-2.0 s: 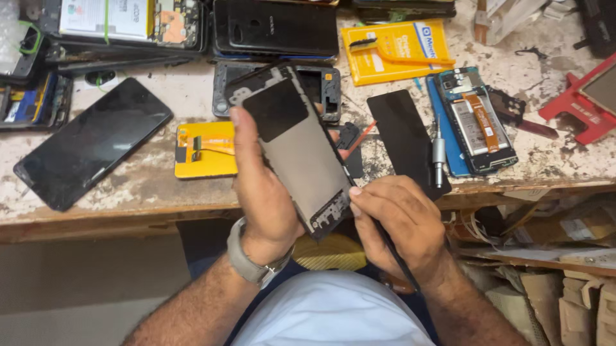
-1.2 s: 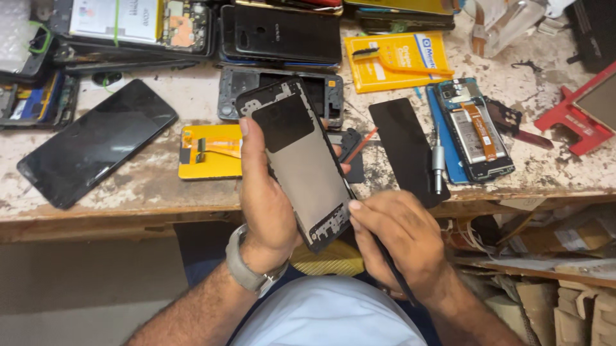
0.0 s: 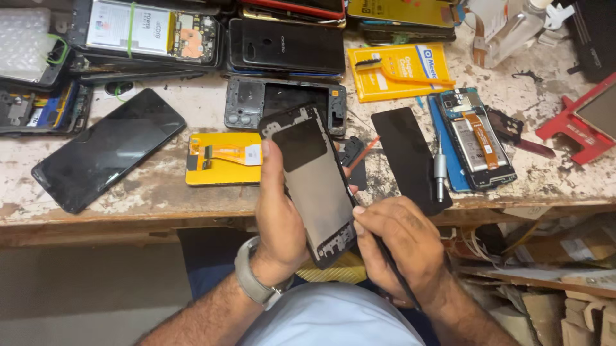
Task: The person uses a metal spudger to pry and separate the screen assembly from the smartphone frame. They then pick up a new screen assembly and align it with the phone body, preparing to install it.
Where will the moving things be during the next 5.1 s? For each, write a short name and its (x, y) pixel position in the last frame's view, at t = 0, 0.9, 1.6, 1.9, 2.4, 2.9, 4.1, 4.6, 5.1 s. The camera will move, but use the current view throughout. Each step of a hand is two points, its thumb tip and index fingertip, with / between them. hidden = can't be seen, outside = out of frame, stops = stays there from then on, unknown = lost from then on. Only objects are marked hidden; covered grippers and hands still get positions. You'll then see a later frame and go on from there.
black smartphone frame: (312, 185) (332, 211) (326, 195) (327, 197) (329, 195) (325, 189) (320, 188) (322, 194) (326, 198)
dark metal tweezers (pry tool): (387, 255) (387, 209) (444, 180) (409, 145) (376, 134) (429, 121) (395, 169) (386, 167) (368, 171)
left hand: (264, 148)/(327, 149) (302, 182)/(331, 164) (273, 143)/(356, 155) (283, 155)/(354, 163) (297, 154)/(343, 161) (282, 137)/(351, 154) (276, 162)/(317, 147) (286, 174)/(316, 153) (292, 172)/(321, 155)
right hand: (357, 213)/(356, 202) (363, 171)/(367, 164) (406, 147)/(402, 132) (361, 124)/(365, 125) (358, 131)/(367, 125) (403, 104)/(410, 98) (351, 166)/(370, 152) (348, 143)/(367, 144) (352, 152)/(361, 151)

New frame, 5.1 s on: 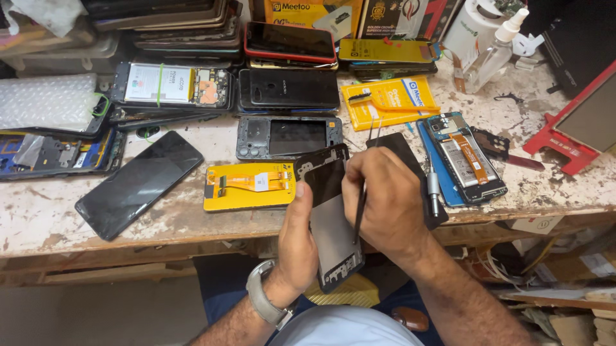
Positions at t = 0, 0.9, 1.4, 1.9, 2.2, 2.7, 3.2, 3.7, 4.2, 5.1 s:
black smartphone frame: (329, 216) (306, 216) (274, 204) (219, 221) (189, 237) (194, 245) (222, 241) (236, 244) (242, 227) (246, 223)
dark metal tweezers (pry tool): (364, 187) (389, 93) (391, 113) (386, 127) stops
new screen assembly with yellow backing and long flex cable: (388, 51) (388, 51) (388, 51) (388, 51) (388, 51) (388, 51) (388, 51) (386, 53) (391, 0) (254, 195)
left hand: (296, 194)/(323, 177) (259, 172)/(326, 167) (205, 167)/(280, 146) (144, 200)/(221, 164) (104, 224)/(192, 178) (117, 229)/(199, 192) (157, 224)/(225, 192) (177, 223)/(238, 196) (198, 217)/(250, 177) (280, 232)/(269, 144)
right hand: (349, 172)/(356, 170) (393, 98)/(391, 86) (405, 81)/(407, 69) (311, 187)/(309, 162) (316, 169)/(308, 155) (418, 108)/(414, 92) (400, 78)/(402, 43) (391, 87)/(391, 40) (402, 71)/outside (320, 260)/(312, 159)

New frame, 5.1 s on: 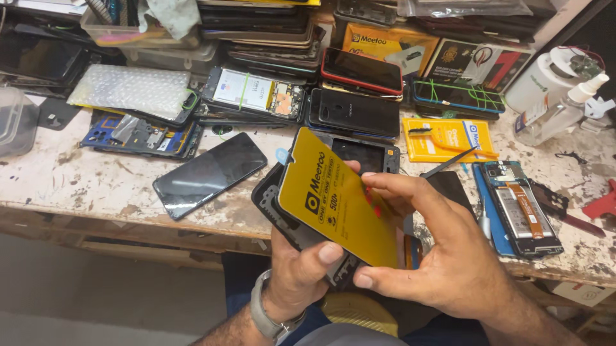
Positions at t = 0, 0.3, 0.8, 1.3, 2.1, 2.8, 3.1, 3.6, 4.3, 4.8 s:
black smartphone frame: (300, 229) (299, 230) (292, 232) (274, 225) (318, 201) (325, 194) (317, 196) (319, 200) (295, 193) (290, 195)
new screen assembly with yellow backing and long flex cable: (342, 202) (338, 209) (332, 219) (302, 206) (362, 206) (479, 181) (530, 201) (563, 189) (561, 210) (569, 222)
left hand: (338, 243)/(330, 159) (325, 238)/(325, 161) (310, 231)/(327, 166) (274, 214)/(301, 153) (335, 194)/(364, 144) (269, 159)/(337, 137) (260, 174)/(316, 141) (268, 193)/(306, 149) (238, 203)/(277, 146) (232, 213)/(269, 148)
right hand: (362, 281)/(371, 180) (379, 218)/(380, 205) (366, 210)/(371, 202) (483, 91)/(494, 92) (416, 190)/(368, 189) (577, 218)/(505, 151) (607, 243)/(566, 184) (615, 250)/(592, 179) (589, 257)/(578, 187) (580, 262)/(596, 195)

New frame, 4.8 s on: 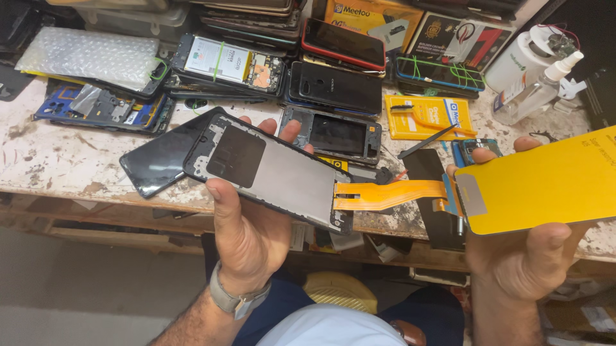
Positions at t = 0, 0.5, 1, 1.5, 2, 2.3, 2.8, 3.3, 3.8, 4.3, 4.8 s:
black smartphone frame: (269, 170) (271, 178) (275, 180) (292, 187) (312, 190) (311, 188) (307, 184) (301, 180) (325, 193) (328, 207) (330, 230)
new screen assembly with yellow backing and long flex cable: (544, 183) (556, 189) (543, 202) (533, 189) (460, 172) (479, 170) (489, 158) (460, 168) (373, 179) (344, 201) (339, 225)
left hand: (208, 188)/(247, 122) (223, 213)/(247, 122) (230, 205)/(249, 122) (268, 228)/(269, 130) (305, 230)/(293, 138) (304, 222)/(295, 139) (282, 193)/(285, 140) (267, 187)/(279, 138) (314, 222)/(308, 138) (334, 244)/(333, 155) (328, 256)/(326, 172)
right hand: (549, 230)/(565, 167) (521, 241)/(539, 172) (515, 249)/(540, 167) (481, 249)/(510, 171) (395, 247)/(430, 165) (405, 243)/(440, 159) (408, 217)/(473, 147) (399, 222)/(469, 157) (366, 245)/(378, 173) (351, 265)/(354, 200) (339, 291)/(341, 215)

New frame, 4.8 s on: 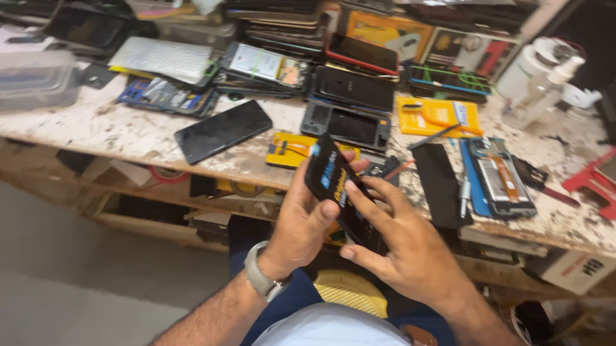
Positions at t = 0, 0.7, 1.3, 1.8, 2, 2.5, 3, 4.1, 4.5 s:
black smartphone frame: (337, 197) (365, 195) (351, 208) (356, 207) (357, 205) (359, 208) (360, 208) (351, 195) (352, 186)
new screen assembly with yellow backing and long flex cable: (345, 192) (378, 206) (370, 261) (377, 263) (377, 252) (385, 259) (385, 256) (354, 205) (357, 192)
left hand: (331, 206)/(336, 149) (337, 158)/(395, 170) (357, 194)/(378, 185) (363, 194)/(383, 186) (353, 186)/(381, 186) (326, 176)/(380, 190) (327, 178)/(381, 190) (352, 182)/(378, 177) (330, 153)/(375, 154)
right hand: (343, 256)/(348, 187) (410, 204)/(382, 185) (382, 182)/(384, 160) (382, 174)/(396, 158) (385, 175)/(397, 156) (381, 186)/(385, 154) (377, 182)/(381, 152) (359, 201)/(365, 174) (362, 193)/(368, 160)

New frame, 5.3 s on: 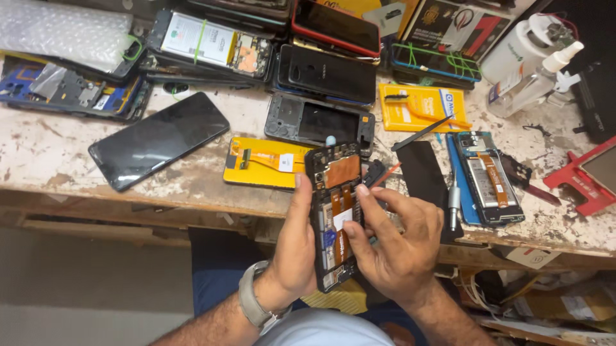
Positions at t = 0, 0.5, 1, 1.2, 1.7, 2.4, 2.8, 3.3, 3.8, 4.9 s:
black smartphone frame: (337, 216) (331, 217) (329, 218) (329, 219) (341, 228) (340, 229) (341, 226) stops
new screen assembly with yellow backing and long flex cable: (342, 221) (336, 220) (335, 220) (335, 220) (347, 236) (347, 236) (345, 231) stops
left hand: (297, 177)/(360, 179) (295, 179)/(351, 178) (295, 181)/(349, 183) (294, 180)/(348, 182) (301, 182)/(368, 191) (302, 180)/(371, 194) (305, 179)/(371, 186) (307, 180)/(366, 183) (311, 186)/(364, 184) (309, 190)/(362, 186)
right hand: (344, 223)/(360, 189) (339, 222)/(344, 190) (338, 223)/(347, 192) (337, 223)/(342, 191) (375, 179)/(366, 152) (369, 231)/(390, 194) (346, 240)/(368, 201) (347, 234)/(354, 202) (349, 234)/(354, 200) (351, 238)/(354, 199)

